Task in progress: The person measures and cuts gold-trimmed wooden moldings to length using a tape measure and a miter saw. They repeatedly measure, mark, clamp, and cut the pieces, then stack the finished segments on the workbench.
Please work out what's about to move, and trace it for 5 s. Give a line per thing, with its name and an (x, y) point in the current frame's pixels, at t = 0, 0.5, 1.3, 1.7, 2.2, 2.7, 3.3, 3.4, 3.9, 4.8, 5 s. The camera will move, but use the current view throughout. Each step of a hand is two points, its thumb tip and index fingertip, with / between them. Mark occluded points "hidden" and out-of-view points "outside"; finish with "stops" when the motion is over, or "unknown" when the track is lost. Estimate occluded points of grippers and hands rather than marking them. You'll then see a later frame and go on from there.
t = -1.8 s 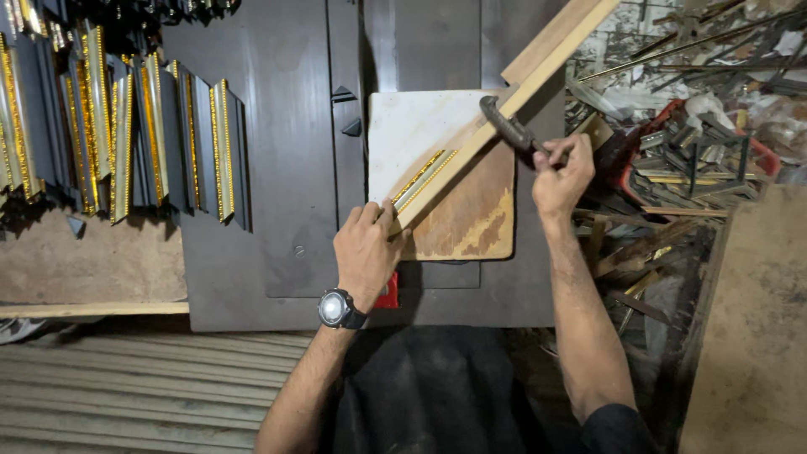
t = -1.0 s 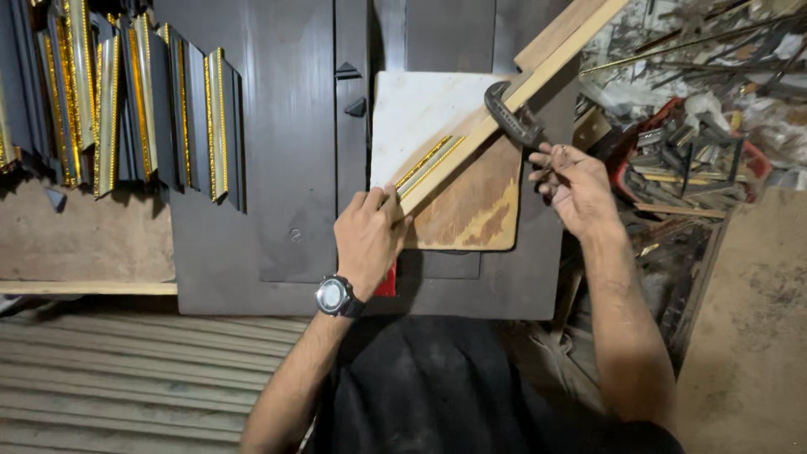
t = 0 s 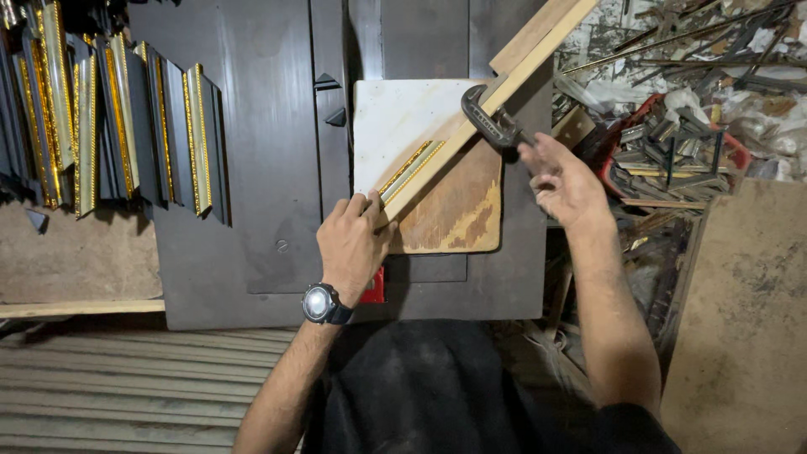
metal C-clamp: (489, 124) (492, 125) (462, 283) (433, 295) stops
wooden miter sled with diagonal fence: (431, 164) (431, 164) (431, 164) (431, 164) (424, 161) (417, 161) (419, 108) (414, 88) (416, 88) (413, 153) (411, 149)
small wooden stop block: hidden hidden (473, 86) (473, 86) (461, 100) (438, 126) (451, 68) (445, 47) (440, 48) (447, 110) (445, 112)
short gold-trimmed molding: (406, 175) (405, 176) (405, 173) (407, 174) (397, 171) (394, 170) (392, 123) (388, 104) (388, 103) (275, 235) (266, 233)
left hand: (392, 223)/(375, 191) (394, 224)/(377, 191) (390, 221)/(375, 191) (390, 224)/(374, 193) (382, 229)/(373, 197) (382, 220)/(369, 193) (392, 153)/(374, 135) (391, 133)/(370, 112) (392, 133)/(387, 123) (268, 255)/(261, 246) (261, 249)/(250, 245)
right hand: (542, 146)/(537, 136) (516, 181)/(520, 156) (469, 287)/(461, 270) (483, 169)/(476, 161) (463, 94)/(462, 93) (455, 127)/(440, 119) (485, 65)/(463, 62) (485, 40)/(462, 39) (466, 43)/(451, 39) (460, 118)/(446, 108) (462, 116)/(445, 106)

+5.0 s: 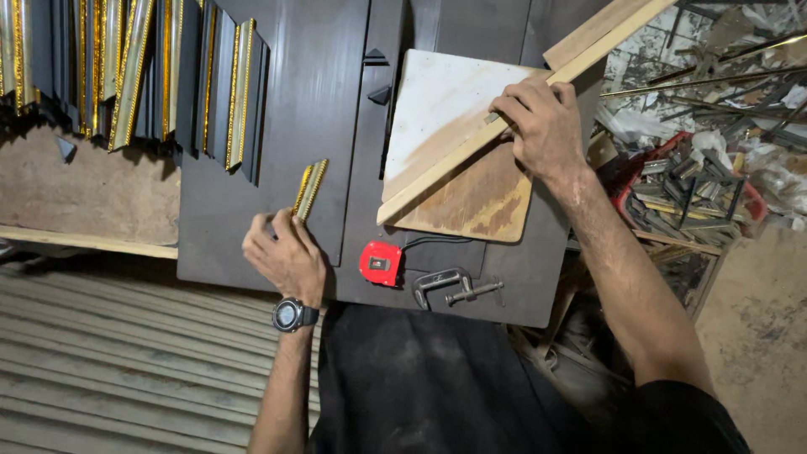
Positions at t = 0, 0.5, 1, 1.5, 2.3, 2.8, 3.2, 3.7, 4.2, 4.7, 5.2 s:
metal C-clamp: (448, 286) (448, 286) (451, 293) (457, 284) (511, 133) (473, 143) (474, 127) (458, 138) (470, 141) (469, 136) (521, 145)
small wooden stop block: (498, 116) (510, 121) (497, 127) (491, 128) (492, 134) hidden hidden hidden hidden hidden hidden
short gold-trimmed molding: (304, 206) (297, 229) stops
left hand: (295, 221)/(285, 215) (499, 147)/(501, 107) (502, 145)/(501, 113) (498, 148)/(498, 113) (492, 161)/(489, 114) (465, 161)/(473, 109) (436, 135)/(451, 67) (437, 123)/(439, 61) (434, 119)/(432, 61) (458, 133)/(457, 75) (498, 149)/(514, 91)
right hand: (512, 123)/(497, 111) (526, 128)/(520, 99) (439, 289)/(439, 266) (455, 291)/(464, 273) (509, 147)/(516, 118) (543, 156)/(532, 164) (486, 155)/(483, 149) (487, 160)/(477, 168) (474, 181)/(475, 180) (498, 160)/(489, 160) (564, 156)/(546, 160)

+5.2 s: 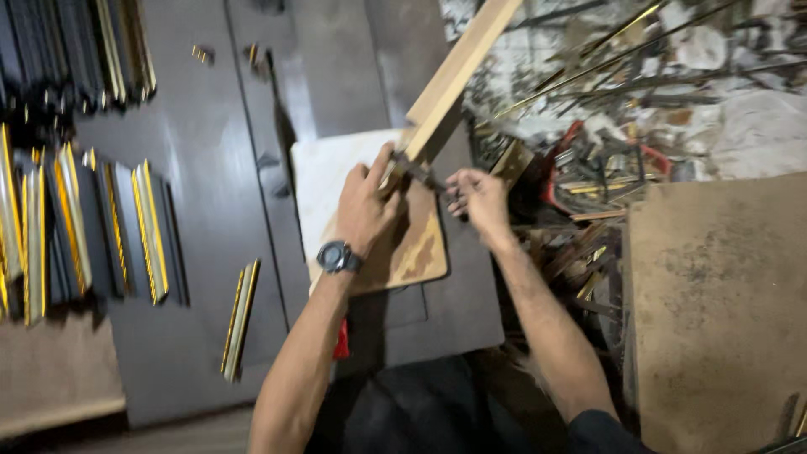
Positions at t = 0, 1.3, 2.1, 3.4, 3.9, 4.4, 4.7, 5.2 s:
metal C-clamp: (422, 175) (425, 147) (431, 135) stops
red tape measure: (340, 339) (340, 339) (340, 339) (175, 339) (104, 341) stops
short gold-trimmed molding: (241, 319) (241, 319) (241, 319) (241, 319) (241, 319) (241, 319) (241, 319) (264, 278)
left hand: (396, 189)/(388, 137) (415, 178)/(410, 125) (414, 178)/(414, 124) (203, 327)/(176, 329) (198, 233)/(144, 223) (202, 231)/(185, 236) (189, 238)/(159, 228) (268, 298)/(259, 290)
right hand: (466, 172)/(454, 180) (420, 206)/(438, 204) (451, 183)/(448, 194) (531, 210)/(519, 208) (542, 202)/(533, 203) (534, 211)/(527, 208) (527, 211)/(520, 208) (518, 213)/(511, 210)

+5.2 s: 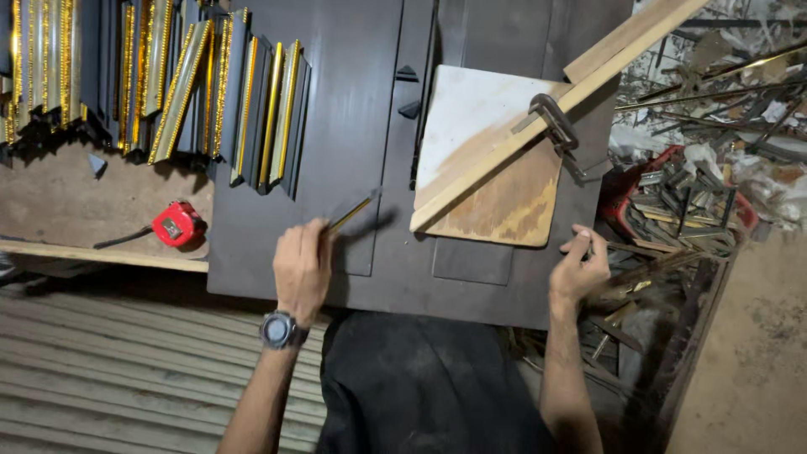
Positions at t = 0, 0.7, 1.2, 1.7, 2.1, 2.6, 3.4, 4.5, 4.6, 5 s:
wooden miter sled with diagonal fence: (492, 155) (492, 155) (492, 155) (492, 155) (480, 130) (495, 86) (488, 143) (497, 78) (501, 73) (479, 135)
short gold-trimmed molding: (343, 217) (395, 301) stops
gold-trimmed molding strip: (238, 98) (243, 75) (304, 207) (438, 175) (445, 160) (459, 110) (411, 278) (405, 291) stops
gold-trimmed molding strip: hidden hidden hidden hidden hidden (259, 107) (286, 114) (464, 84) (467, 77) (435, 199)
gold-trimmed molding strip: (286, 112) (286, 112) (286, 112) (286, 112) (286, 112) (286, 112) (286, 112) (303, 117) (303, 105) (253, 204)
left hand: (332, 238)/(326, 228) (256, 132)/(225, 121) (323, 214)/(318, 207) (396, 204)/(392, 197) (392, 195)/(384, 187) (288, 158)/(257, 150) (277, 168)/(276, 154) (320, 169)/(291, 144) (294, 170)/(289, 159) (271, 182)/(252, 171)
right hand: (585, 233)/(577, 228) (593, 232)/(582, 232) (513, 244)/(522, 232) (428, 197)/(428, 167) (451, 179)/(438, 160) (461, 124)/(444, 103) (429, 248)/(435, 223) (459, 118)/(449, 94) (454, 127)/(445, 97) (446, 192)/(431, 187)

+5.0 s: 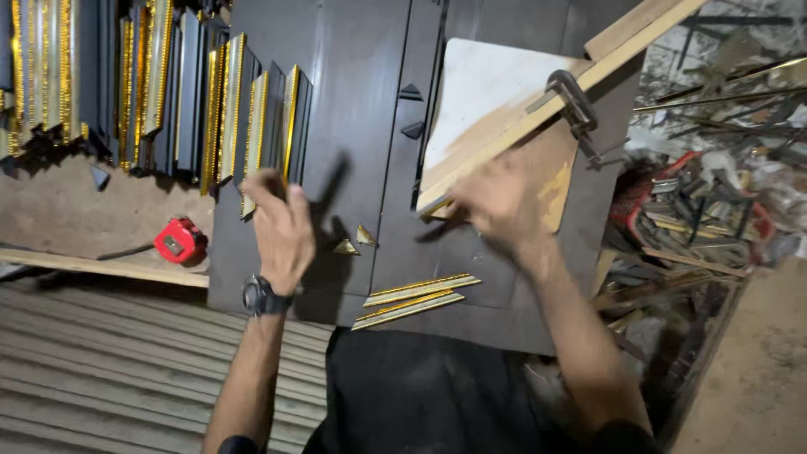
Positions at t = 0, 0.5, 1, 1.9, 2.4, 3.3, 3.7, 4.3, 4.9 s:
wooden miter sled with diagonal fence: (503, 134) (503, 134) (511, 124) (513, 167) (513, 167) (503, 126) (511, 94) (488, 151) (488, 151)
gold-trimmed molding strip: (460, 199) (426, 279) (426, 279) (426, 279) (426, 279) (426, 279) (426, 279) (426, 279) hidden
gold-trimmed molding strip: (275, 195) (447, 162) (469, 141) (438, 215) (432, 232) (421, 264) stops
gold-trimmed molding strip: (294, 126) (294, 126) (294, 126) (289, 113) (415, 225) (466, 150) (475, 118) (422, 273) (412, 285)
dark-backed gold-trimmed molding strip: hidden (300, 140) (300, 140) (300, 140) (300, 140) (300, 140) (290, 140) (320, 175) (412, 278)
left hand: (293, 173)/(274, 161) (401, 199)/(395, 189) (417, 186)/(415, 178) (281, 166)/(270, 154) (374, 257)/(384, 233) (380, 185)/(374, 186) (298, 183)/(280, 187) (311, 205)/(288, 186) (372, 269)/(362, 251)
right hand: (469, 191)/(454, 186) (459, 155)/(460, 147) (465, 179)/(459, 142) (458, 214)/(447, 211) (421, 240)/(392, 229) (477, 168)/(457, 144) (476, 131)/(463, 109) (432, 262)/(421, 252) (395, 258)/(402, 251)

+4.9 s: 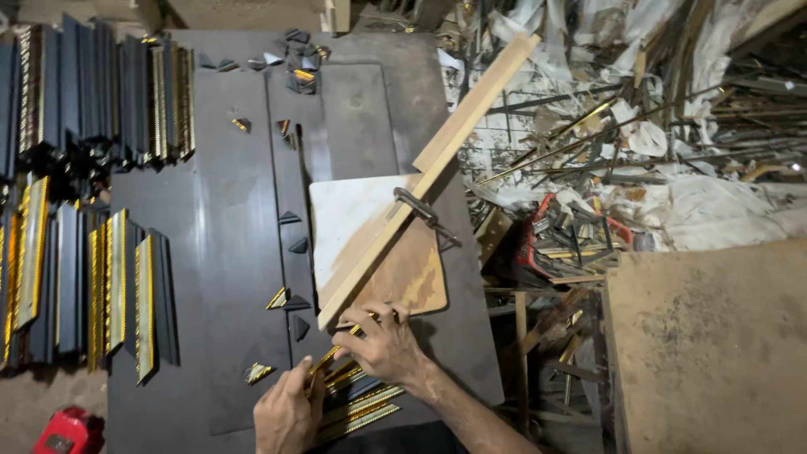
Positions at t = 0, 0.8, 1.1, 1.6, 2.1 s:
wooden miter sled with diagonal fence: (377, 246) (377, 246) (377, 246) (383, 185) (376, 219)
dark-backed gold-trimmed molding strip: (338, 349) (337, 259) (333, 236) (341, 203) (345, 240)
left hand: (321, 374)/(303, 358) (305, 323)/(297, 310) (317, 297)/(314, 292) (251, 297)/(248, 297) (272, 355)/(265, 343)
right hand: (336, 351)/(340, 342) (357, 274)/(354, 267) (351, 283)/(347, 246) (372, 233)/(353, 217) (372, 258)/(361, 226)

